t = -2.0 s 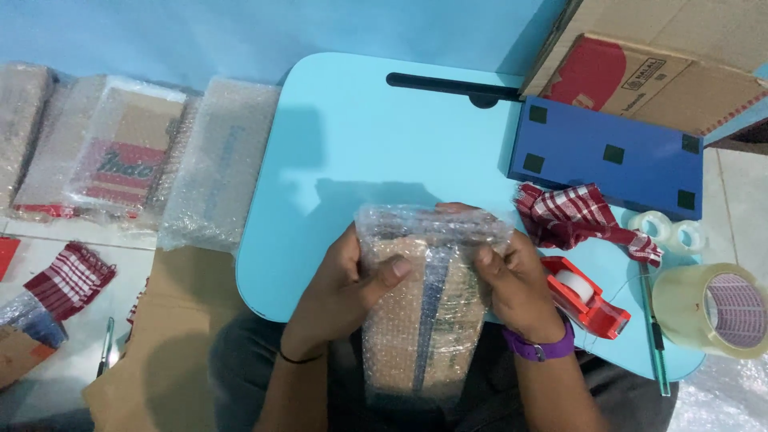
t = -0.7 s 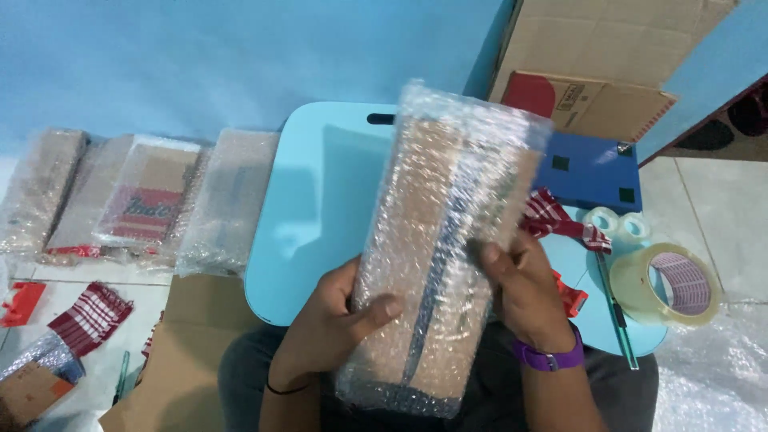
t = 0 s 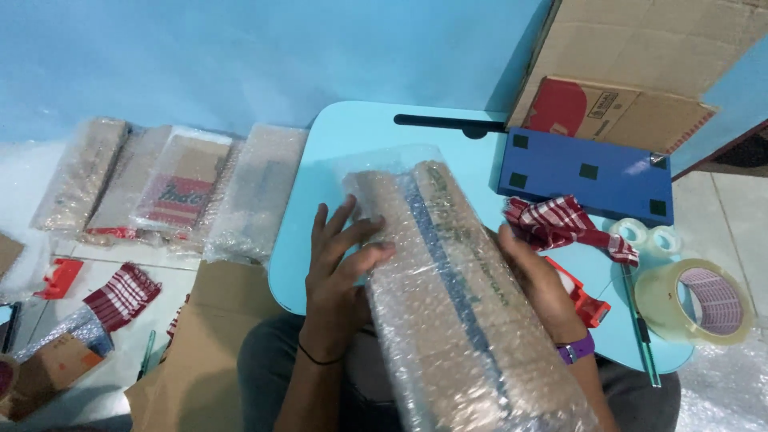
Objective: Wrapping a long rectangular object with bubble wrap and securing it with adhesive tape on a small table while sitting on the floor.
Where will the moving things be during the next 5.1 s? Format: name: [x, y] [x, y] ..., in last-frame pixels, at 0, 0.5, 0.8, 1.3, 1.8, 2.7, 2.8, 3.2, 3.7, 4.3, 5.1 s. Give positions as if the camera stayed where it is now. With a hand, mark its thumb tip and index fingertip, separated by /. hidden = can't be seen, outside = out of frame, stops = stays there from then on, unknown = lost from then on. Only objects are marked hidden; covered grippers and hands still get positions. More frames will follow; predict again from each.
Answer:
bubble-wrapped cardboard package: [458, 300] [407, 206] [420, 225] [425, 223] [421, 224] [420, 217] [420, 218] [419, 208] [416, 208] [428, 204] [426, 214]
left hand: [398, 263]/[397, 242] [384, 255]/[383, 225] [409, 273]/[383, 201] [409, 332]/[421, 251] [401, 304]/[410, 248] [399, 291]/[407, 247] [398, 292]/[410, 247] [394, 278]/[404, 235] [387, 279]/[401, 234] [421, 284]/[436, 278] [417, 269]/[412, 264]
right hand: [508, 229]/[484, 225] [486, 288]/[467, 223] [450, 277]/[454, 224] [454, 267]/[455, 219] [443, 285]/[467, 201] [440, 303]/[441, 230] [442, 301]/[442, 231] [443, 280]/[442, 232] [447, 275]/[441, 231] [468, 266]/[464, 219] [465, 293]/[471, 258]

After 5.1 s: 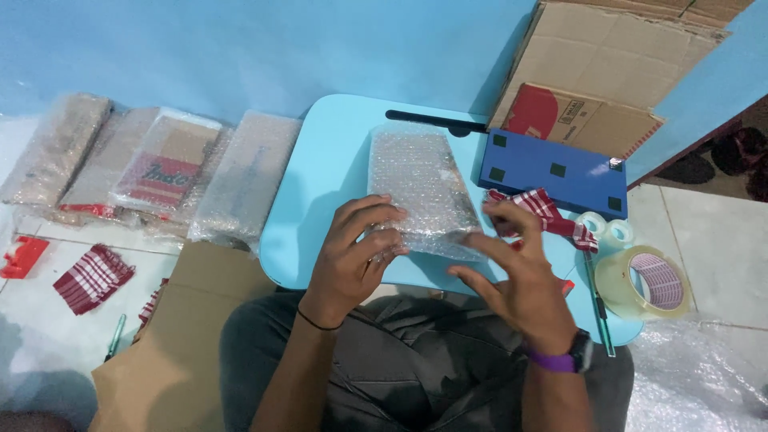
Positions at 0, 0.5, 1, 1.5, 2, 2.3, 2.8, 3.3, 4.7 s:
bubble-wrapped cardboard package: [420, 192] [424, 198] [425, 199] [421, 190] [411, 188] stops
red tape dispenser: [565, 287] [565, 287] [565, 287] [565, 287] [565, 287] [565, 287] [565, 287] [565, 287] [542, 271]
left hand: [410, 244]/[405, 238] [419, 257]/[412, 249] [413, 246]/[395, 236] [406, 237]/[410, 228] [383, 250]/[391, 233] [402, 278]/[410, 265] [402, 272]/[410, 261] [396, 262]/[409, 261] [400, 265]/[407, 259]
right hand: [453, 268]/[460, 234] [460, 248]/[467, 247] [468, 248]/[474, 237] [482, 231]/[473, 249] [463, 235]/[465, 225] [457, 234]/[446, 224] [458, 253]/[443, 235] [423, 280]/[410, 259] [546, 302]/[574, 251]

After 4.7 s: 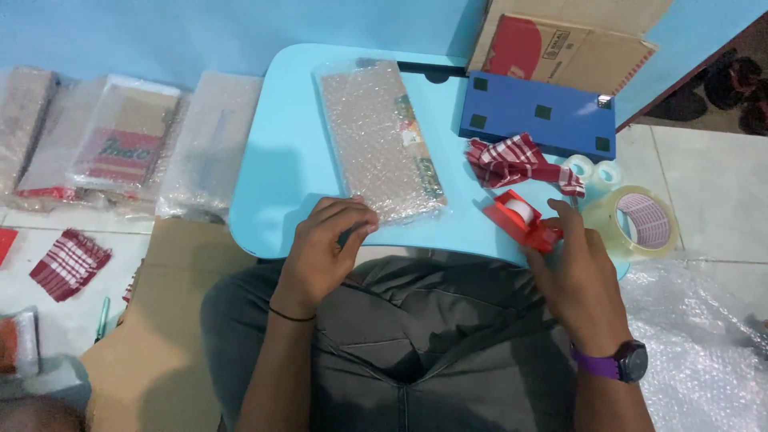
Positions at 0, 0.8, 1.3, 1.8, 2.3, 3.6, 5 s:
red tape dispenser: [522, 222] [532, 229] [529, 232] [529, 233] [530, 237] [537, 236] [537, 236]
left hand: [374, 225]/[381, 219] [504, 244]/[543, 196] [505, 233]/[526, 218] [506, 231]/[528, 222] [502, 235]/[527, 226] [484, 328]/[485, 320] [360, 258]/[372, 238]
right hand: [527, 254]/[554, 199] [559, 236]/[551, 232] [550, 228]/[547, 246] [559, 242]/[553, 267] [552, 252]/[545, 262] [499, 329]/[489, 330] [497, 267]/[531, 204]

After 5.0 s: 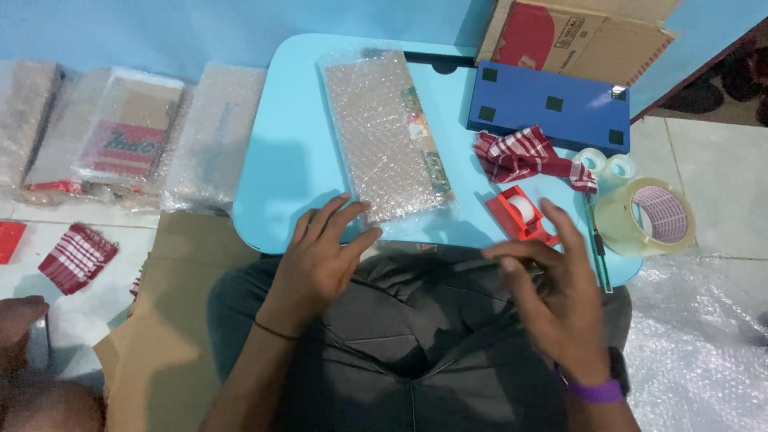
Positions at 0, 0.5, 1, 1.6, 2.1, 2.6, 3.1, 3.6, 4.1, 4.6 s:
bubble-wrapped cardboard package: [385, 138] [386, 145] [392, 167] [392, 157] [401, 159] [395, 147] [390, 151] [391, 154] stops
left hand: [365, 253]/[376, 232] [369, 245]/[379, 237] [347, 219]/[357, 214] [381, 194]/[338, 129] [379, 182]/[366, 174] [382, 187]/[364, 185] [375, 185]/[362, 152] [366, 198]/[366, 160] [365, 218]/[382, 188] [372, 216]/[391, 190]
right hand: [505, 263]/[540, 198] [464, 239]/[461, 189] [439, 268]/[504, 256] [429, 183]/[503, 110] [439, 202]/[546, 152] [452, 198]/[541, 148] [463, 185]/[537, 170] [461, 171]/[522, 155] [481, 177]/[532, 154] [485, 170]/[519, 152]

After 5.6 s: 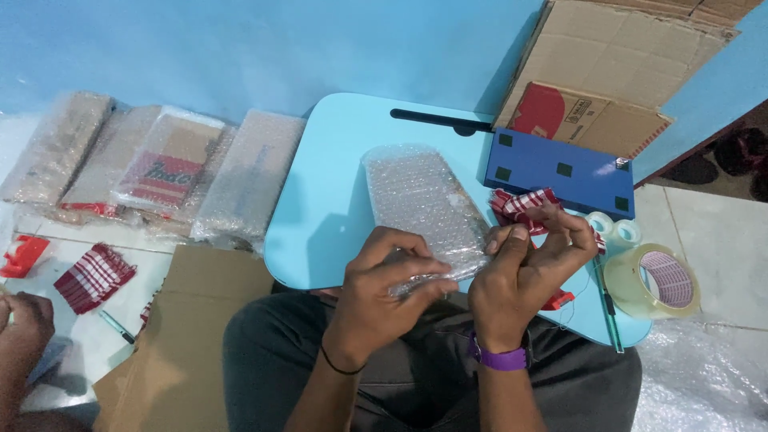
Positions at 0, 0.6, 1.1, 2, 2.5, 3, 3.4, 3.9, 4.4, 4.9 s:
bubble-wrapped cardboard package: [424, 216] [424, 216] [428, 216] [419, 209] [419, 211] [416, 210] [419, 214] [405, 206] [388, 186] [395, 188]
red tape dispenser: [557, 298] [557, 298] [557, 298] [557, 298] [557, 298] [557, 298] [557, 298] [557, 298] [542, 284] [540, 275]
left hand: [449, 289]/[441, 266] [454, 309]/[440, 257] [451, 270]/[441, 265] [441, 271]/[436, 259] [441, 272]/[437, 260] [439, 270]/[433, 266] [427, 266]/[420, 254] [398, 285]/[408, 260] [375, 269]/[380, 235] [372, 280]/[370, 263]
right hand: [521, 228]/[554, 215] [516, 232]/[555, 217] [534, 234]/[547, 218] [454, 270]/[457, 269] [443, 272]/[452, 264] [456, 244]/[474, 225] [441, 303]/[439, 263] [458, 285]/[484, 215] [552, 292]/[563, 270] [545, 306]/[577, 268]

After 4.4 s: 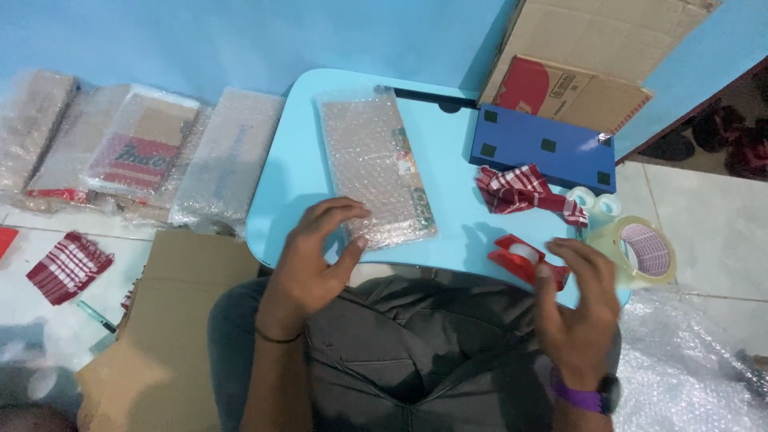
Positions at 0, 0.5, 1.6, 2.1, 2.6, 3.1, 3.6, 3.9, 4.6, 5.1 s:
red tape dispenser: [528, 262] [527, 252] [543, 253] [532, 254] [531, 253] [527, 255] [530, 260] [516, 244] stops
left hand: [364, 251]/[368, 216] [361, 262]/[359, 246] [520, 272]/[552, 229] [513, 260]/[535, 239] [521, 256]/[536, 238] [518, 258]/[534, 242] [516, 264]/[533, 245] [534, 280]/[556, 225] [500, 326]/[500, 315] [439, 322]/[439, 309]
right hand: [537, 269]/[548, 248] [531, 284]/[561, 247] [558, 243]/[556, 250] [558, 239]/[554, 262] [566, 259]/[560, 281] [560, 262]/[559, 280] [561, 272]/[560, 280] [580, 290]/[568, 294] [520, 315]/[506, 312] [464, 326]/[468, 283]

